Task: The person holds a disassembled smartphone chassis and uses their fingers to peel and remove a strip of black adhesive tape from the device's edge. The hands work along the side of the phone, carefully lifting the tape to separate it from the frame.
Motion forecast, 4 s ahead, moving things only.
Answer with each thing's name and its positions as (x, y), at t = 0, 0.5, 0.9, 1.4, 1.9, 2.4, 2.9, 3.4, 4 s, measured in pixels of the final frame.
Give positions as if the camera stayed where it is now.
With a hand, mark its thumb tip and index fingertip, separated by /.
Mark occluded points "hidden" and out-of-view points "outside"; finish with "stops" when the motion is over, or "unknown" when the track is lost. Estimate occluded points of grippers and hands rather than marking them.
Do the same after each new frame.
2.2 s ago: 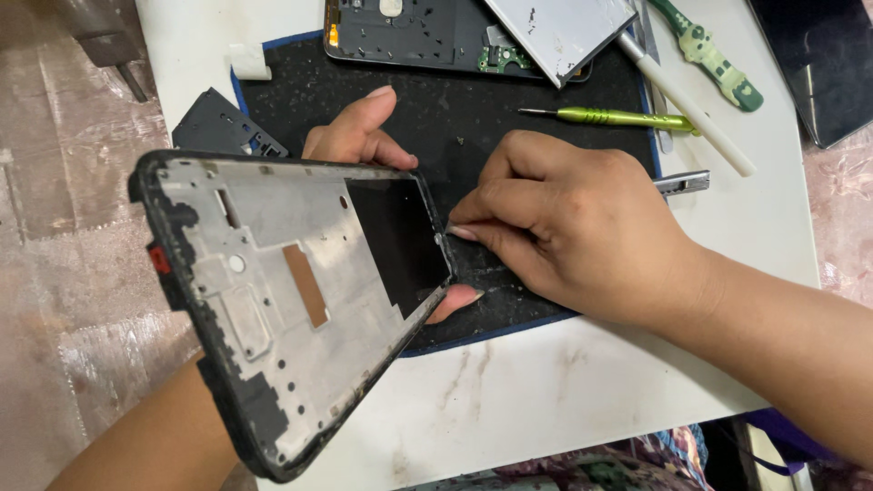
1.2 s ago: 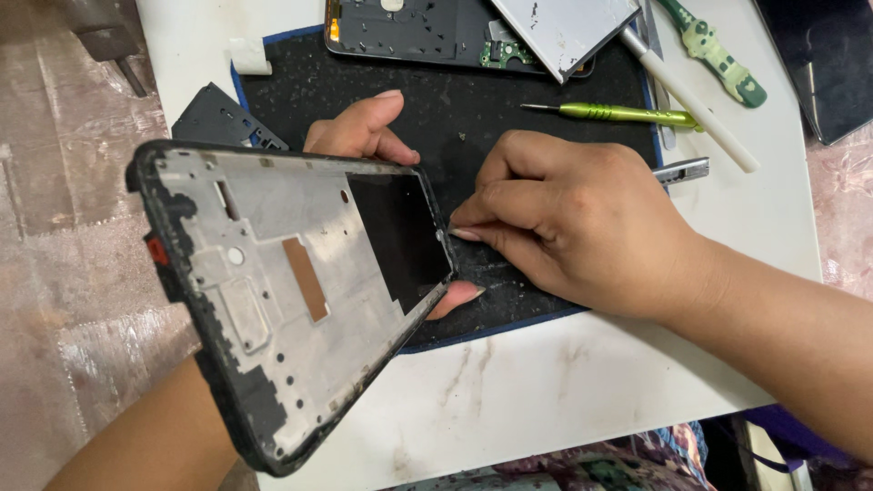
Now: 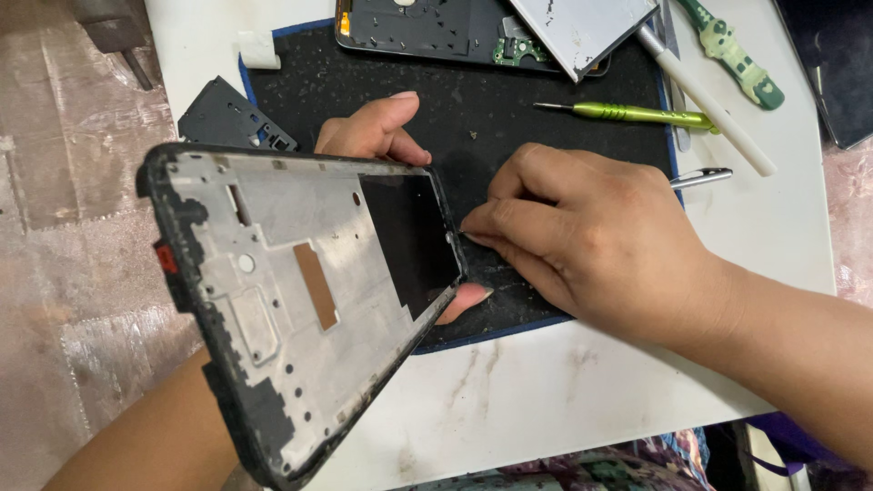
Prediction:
smartphone chassis frame: (308, 286) (308, 286) (309, 285) (311, 285) (309, 283) (315, 283) (317, 284) (312, 290) (403, 352)
silver metal utility knife: (696, 179) (694, 161) (693, 176) (692, 155) (688, 159) (688, 160) (691, 159) (692, 168) (696, 178)
left hand: (492, 296)/(408, 95) (490, 294)/(406, 99) (490, 294)/(407, 98) (486, 298)/(408, 104) (488, 293)/(409, 98) (487, 299)/(403, 112) (486, 297)/(404, 112) (484, 299)/(399, 105) (492, 320)/(445, 159)
right hand: (486, 243)/(478, 231) (506, 257)/(480, 241) (490, 244)/(476, 229) (511, 256)/(482, 241) (493, 251)/(480, 239) (492, 249)/(486, 240) (494, 258)/(487, 245) (499, 247)/(484, 232) (506, 257)/(487, 230)

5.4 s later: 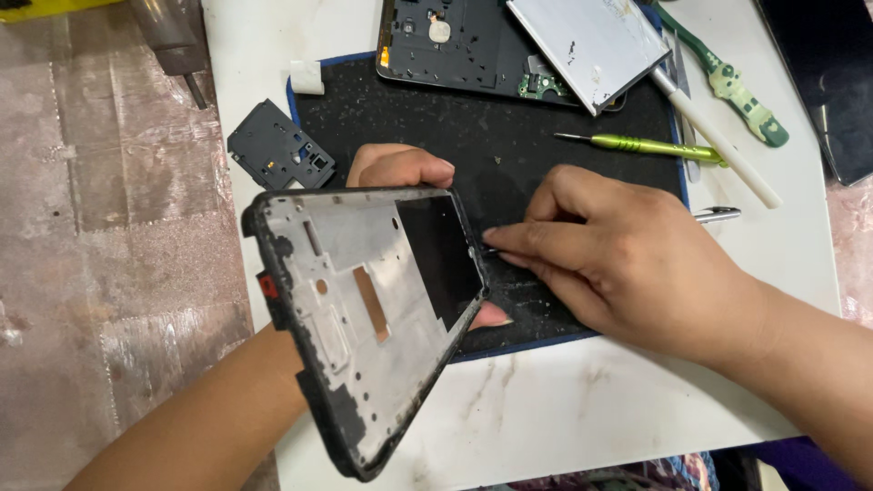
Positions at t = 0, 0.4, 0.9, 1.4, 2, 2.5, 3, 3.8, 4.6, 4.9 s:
smartphone chassis frame: (368, 307) (344, 307) (352, 307) (353, 306) (348, 305) (356, 306) (379, 299) (363, 309) (356, 310) (353, 311)
left hand: (512, 321)/(450, 173) (501, 311)/(433, 167) (502, 307)/(437, 169) (503, 309)/(441, 170) (503, 308)/(437, 167) (504, 306)/(439, 169) (501, 307)/(440, 169) (498, 306)/(438, 166) (501, 302)/(441, 172) (498, 307)/(440, 164)
right hand: (528, 268)/(496, 243) (516, 262)/(511, 250) (509, 262)/(506, 250) (507, 262)/(504, 254) (505, 266)/(504, 257) (514, 273)/(507, 261) (517, 266)/(499, 253) stops

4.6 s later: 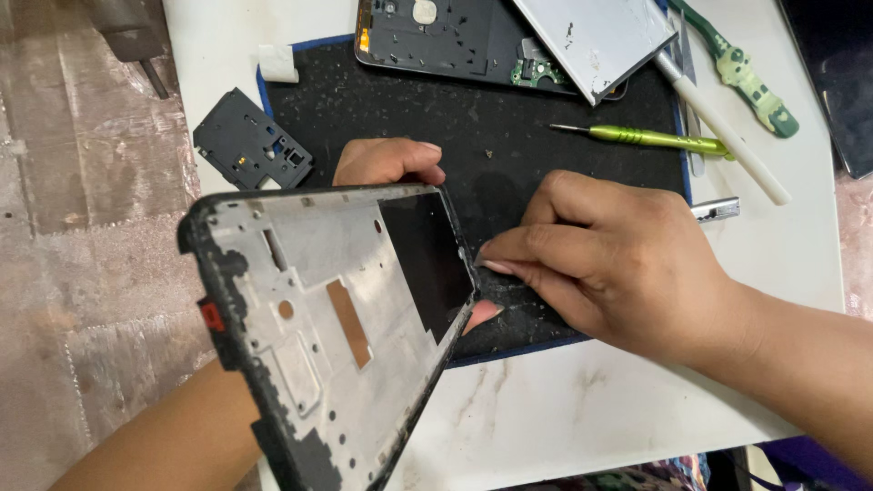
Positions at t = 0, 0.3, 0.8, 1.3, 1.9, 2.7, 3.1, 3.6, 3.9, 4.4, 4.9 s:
smartphone chassis frame: (338, 322) (335, 323) (325, 324) (320, 319) (323, 318) (316, 313) (309, 316) (320, 314) (330, 311) (333, 312) (329, 328)
silver metal utility knife: (712, 210) (713, 211) (716, 213) (718, 208) (715, 203) (722, 202) (719, 200) (724, 180) (712, 203) (720, 191) (759, 183)
right hand: (508, 270)/(496, 256) (506, 269)/(493, 254) (502, 266)/(492, 251) (504, 264)/(493, 252) (510, 268)/(497, 257) (508, 259)/(498, 247) (505, 259)/(494, 244) (508, 256)/(499, 241) (530, 278)/(494, 249) (541, 298)/(505, 267) (539, 238)/(532, 221)

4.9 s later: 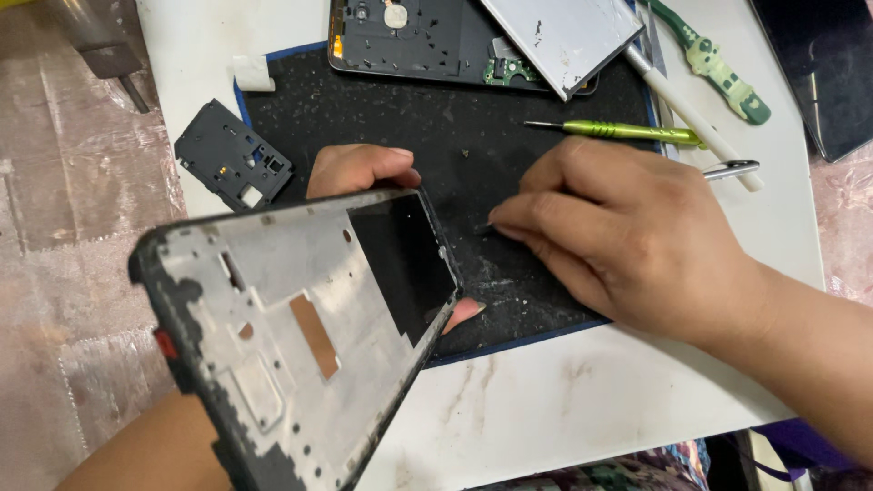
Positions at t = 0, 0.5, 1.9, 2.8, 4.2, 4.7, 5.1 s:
smartphone chassis frame: (308, 334) (336, 356) (320, 327) (383, 376) (408, 372) stops
silver metal utility knife: (726, 170) (757, 181) (684, 195) (695, 174) (688, 211) stops
left hand: (484, 302)/(406, 165) (488, 312)/(421, 169) (479, 309)/(403, 169) (484, 303)/(429, 201) (478, 301)/(421, 244) stops
right hand: (517, 235)/(508, 219) (507, 247)/(543, 223) (519, 273)/(467, 259) (519, 248)/(503, 230) (493, 283)/(479, 267) stops

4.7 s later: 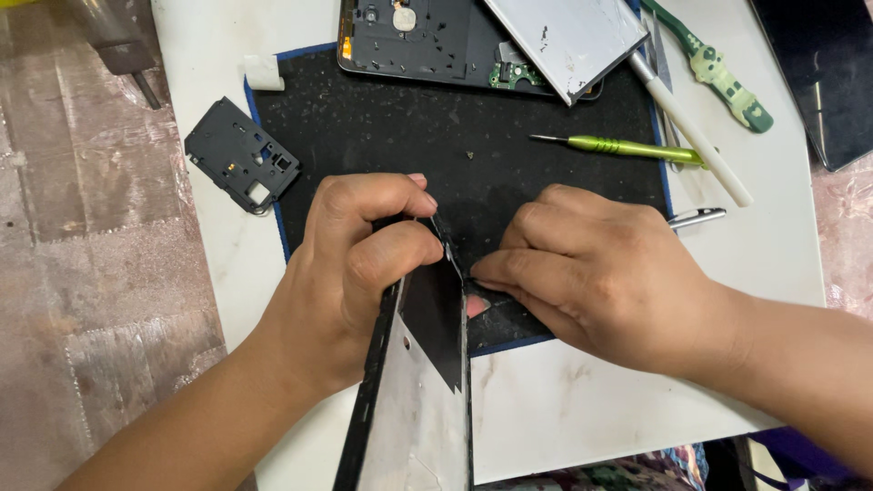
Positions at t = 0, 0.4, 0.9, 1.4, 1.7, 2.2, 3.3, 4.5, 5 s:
smartphone chassis frame: (416, 368) (415, 370) (409, 362) (415, 365) (425, 372) (428, 376) stops
silver metal utility knife: (693, 218) (695, 219) (742, 208) (722, 205) (681, 184) (671, 193) (686, 214) (682, 204) (690, 210)
left hand: (484, 296)/(432, 241) (483, 300)/(429, 241) (478, 286)/(432, 248) (484, 316)/(434, 247) (480, 307)/(434, 245) (480, 308)/(440, 254) (488, 296)/(442, 253) (482, 301)/(444, 251) (480, 303)/(438, 256)
right hand: (502, 291)/(485, 272) (501, 286)/(489, 270) (513, 264)/(510, 239) (540, 253)/(487, 216) (519, 257)/(486, 239) (504, 255)/(467, 241) (508, 262)/(470, 242) (506, 262)/(469, 249) (504, 260)/(475, 245)

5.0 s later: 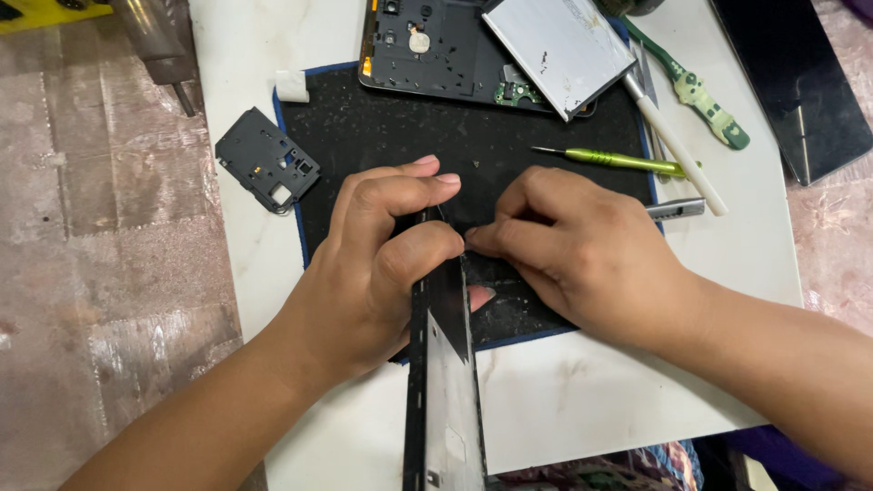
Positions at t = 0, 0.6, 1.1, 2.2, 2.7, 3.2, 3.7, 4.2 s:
smartphone chassis frame: (442, 355) (408, 358) (403, 346) (415, 354) (409, 361) (403, 358) (435, 360) (439, 341)
silver metal utility knife: (672, 210) (676, 191) (673, 191) (670, 186) (657, 180) (639, 174) (645, 181) (526, 237)
left hand: (486, 295)/(450, 243) (468, 352)/(455, 266) (477, 360)/(416, 235) (485, 392)/(414, 320) (482, 411)/(415, 327) (482, 399)/(409, 315) (493, 383)/(437, 333) (489, 332)/(437, 272)
right hand: (507, 259)/(482, 243) (504, 250)/(492, 232) (513, 248)/(488, 216) (509, 252)/(492, 232) (522, 252)/(497, 234) (517, 242)/(498, 230) (497, 247)/(492, 234) (509, 238)/(510, 224)

